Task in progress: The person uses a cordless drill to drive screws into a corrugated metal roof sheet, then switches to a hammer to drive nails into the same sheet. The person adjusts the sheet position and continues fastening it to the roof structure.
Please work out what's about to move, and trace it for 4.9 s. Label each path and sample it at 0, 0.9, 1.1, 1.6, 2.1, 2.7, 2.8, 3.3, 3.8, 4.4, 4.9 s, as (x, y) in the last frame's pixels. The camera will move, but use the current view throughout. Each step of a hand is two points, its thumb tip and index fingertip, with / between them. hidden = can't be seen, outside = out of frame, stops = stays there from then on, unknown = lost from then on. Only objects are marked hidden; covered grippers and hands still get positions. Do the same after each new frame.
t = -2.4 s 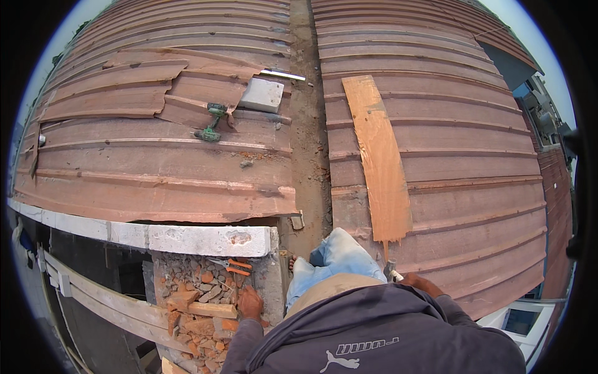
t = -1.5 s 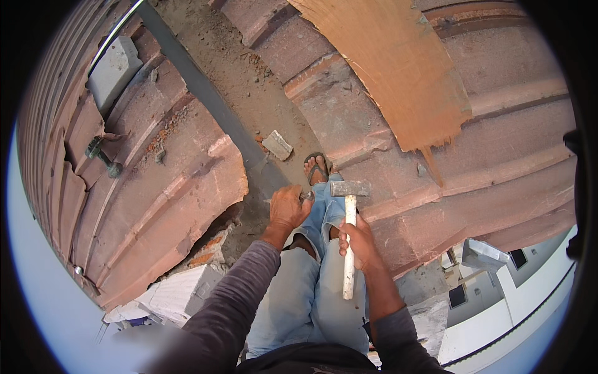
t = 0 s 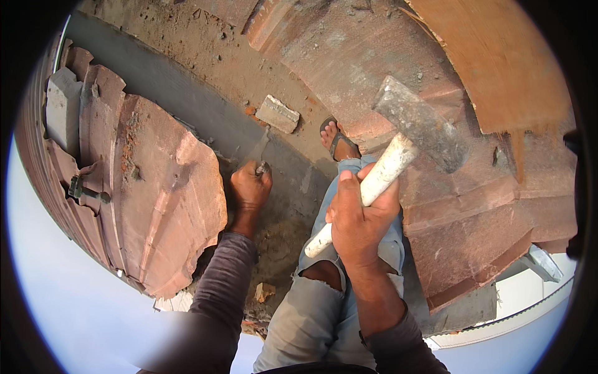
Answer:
white-handled club hammer: (390, 166) (397, 177) (294, 191) (297, 194) (297, 192) (346, 206) (335, 212) (367, 245) (364, 233) (317, 242) (310, 239)
steel chisel: (261, 169) (260, 167) (258, 168) (259, 166) (257, 168) (261, 168) (279, 179) (294, 201) (281, 188) (293, 197) (287, 194)
left hand: (265, 166)/(257, 173) (265, 166)/(257, 172) (264, 166)/(257, 172) (263, 167)/(257, 169) (263, 166)/(254, 170) (269, 176)/(259, 176) (292, 184)/(280, 187) (300, 204)/(290, 201) (288, 190)/(279, 192) (292, 197)/(285, 197) (292, 199)/(286, 196)
right hand: (332, 189)/(343, 187) (356, 194)/(365, 194) (301, 195)/(311, 191) (296, 204)/(306, 198) (295, 207)/(305, 199) (326, 233)/(334, 229) (320, 237)/(327, 233) (346, 266)/(355, 256) (338, 243)/(347, 238) (327, 246)/(333, 245) (332, 239)/(337, 237)

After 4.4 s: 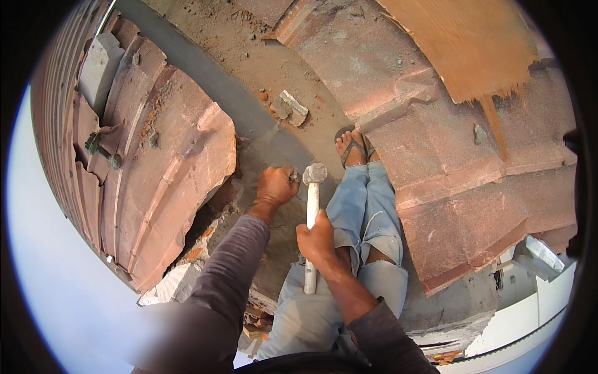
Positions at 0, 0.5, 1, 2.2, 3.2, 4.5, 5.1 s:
white-handled club hammer: (313, 208) (306, 201) (329, 191) (366, 184) (340, 197) (349, 223) (352, 220)
steel chisel: (294, 177) (289, 175) (285, 169) (282, 168) (283, 171) hidden (243, 172)
left hand: (293, 176)/(287, 176) (293, 180)/(288, 178) (289, 172)/(283, 172) (287, 172)/(282, 171) (287, 175)/(281, 174) (254, 178)/(233, 149) (257, 173)/(232, 156)
right hand: (322, 213)/(328, 211) (327, 204)/(332, 202) (334, 199)/(341, 200) (345, 215)/(355, 212) (322, 223)/(327, 219) (336, 243)/(342, 242) (337, 238)/(343, 237)

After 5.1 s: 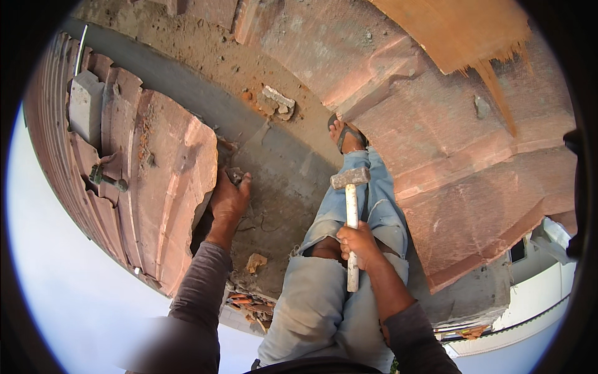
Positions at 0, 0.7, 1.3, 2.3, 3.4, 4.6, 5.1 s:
white-handled club hammer: (351, 213) (344, 199) (368, 155) (396, 94) (506, 58) (325, 149) (369, 136)
steel chisel: (236, 178) (264, 170) (253, 169) stops
left hand: (250, 177)/(224, 164) (270, 160)/(261, 173) (261, 163)/(255, 176) stops
right hand: (337, 234)/(344, 231) (333, 223)/(339, 220) (306, 179)/(319, 181) (342, 151)/(358, 150) (400, 84)/(417, 90) (306, 150)/(314, 147) (292, 166)/(301, 160)

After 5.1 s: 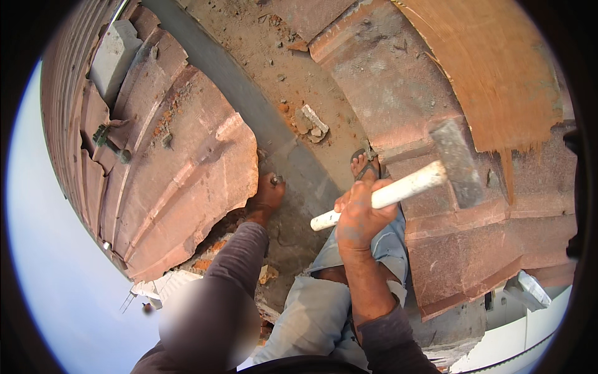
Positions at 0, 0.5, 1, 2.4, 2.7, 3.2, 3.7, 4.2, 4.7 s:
white-handled club hammer: (411, 185) (417, 179) (368, 199) (336, 186) (298, 200) (324, 210) (389, 196) (328, 198) (342, 207)
steel chisel: (277, 180) (277, 181) (300, 184) (273, 177) (268, 177) (282, 182) (294, 179) (288, 174) (288, 177)
left hand: (281, 179)/(276, 184) (281, 181)/(276, 184) (305, 182)/(296, 184) (279, 171)/(271, 176) (276, 169)/(269, 172) (282, 183)/(278, 182) (298, 170)/(290, 177) (294, 168)/(286, 172) (292, 171)/(282, 177)
right hand: (339, 193)/(347, 189) (364, 182)/(372, 190) (342, 231)/(353, 228) (310, 225)/(313, 220) (297, 231)/(301, 225) (314, 239)/(316, 237) (357, 227)/(366, 227) (316, 232)/(320, 229) (315, 231)/(320, 230)

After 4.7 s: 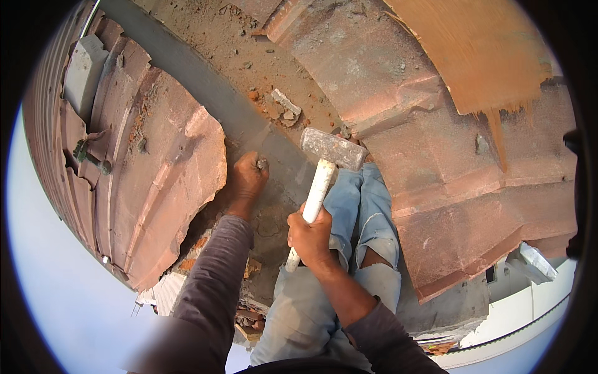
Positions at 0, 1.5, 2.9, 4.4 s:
white-handled club hammer: (319, 189) (361, 226) (203, 165) (149, 181)
steel chisel: (262, 165) (266, 169) (229, 177) (201, 210)
left hand: (265, 158)/(255, 165) (263, 171)/(261, 162) (235, 171)/(229, 171) (195, 202)/(194, 199)
right hand: (293, 218)/(298, 216) (354, 250)/(362, 245) (237, 168)/(256, 158) (189, 164)/(190, 157)

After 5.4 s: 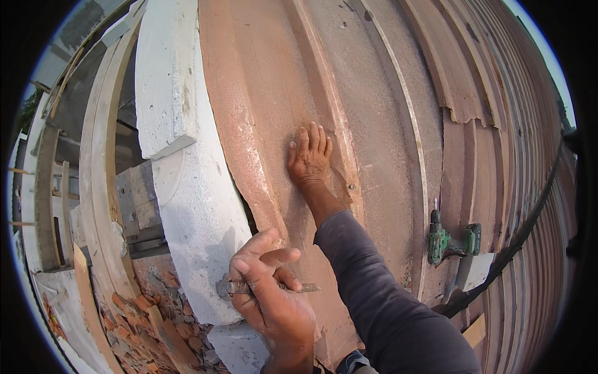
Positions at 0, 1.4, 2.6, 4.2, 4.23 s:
steel chisel: (268, 288) (262, 292) (225, 223) (337, 266) (352, 268)
left hand: (237, 258)/(268, 235) (208, 273)/(250, 249) (207, 178)/(208, 169) (368, 255)/(348, 248) (364, 274)/(348, 267)
right hand: (292, 144)/(304, 129) (288, 188)/(301, 171) (325, 308)/(341, 297) (320, 323)/(335, 333) (320, 323)/(336, 333)

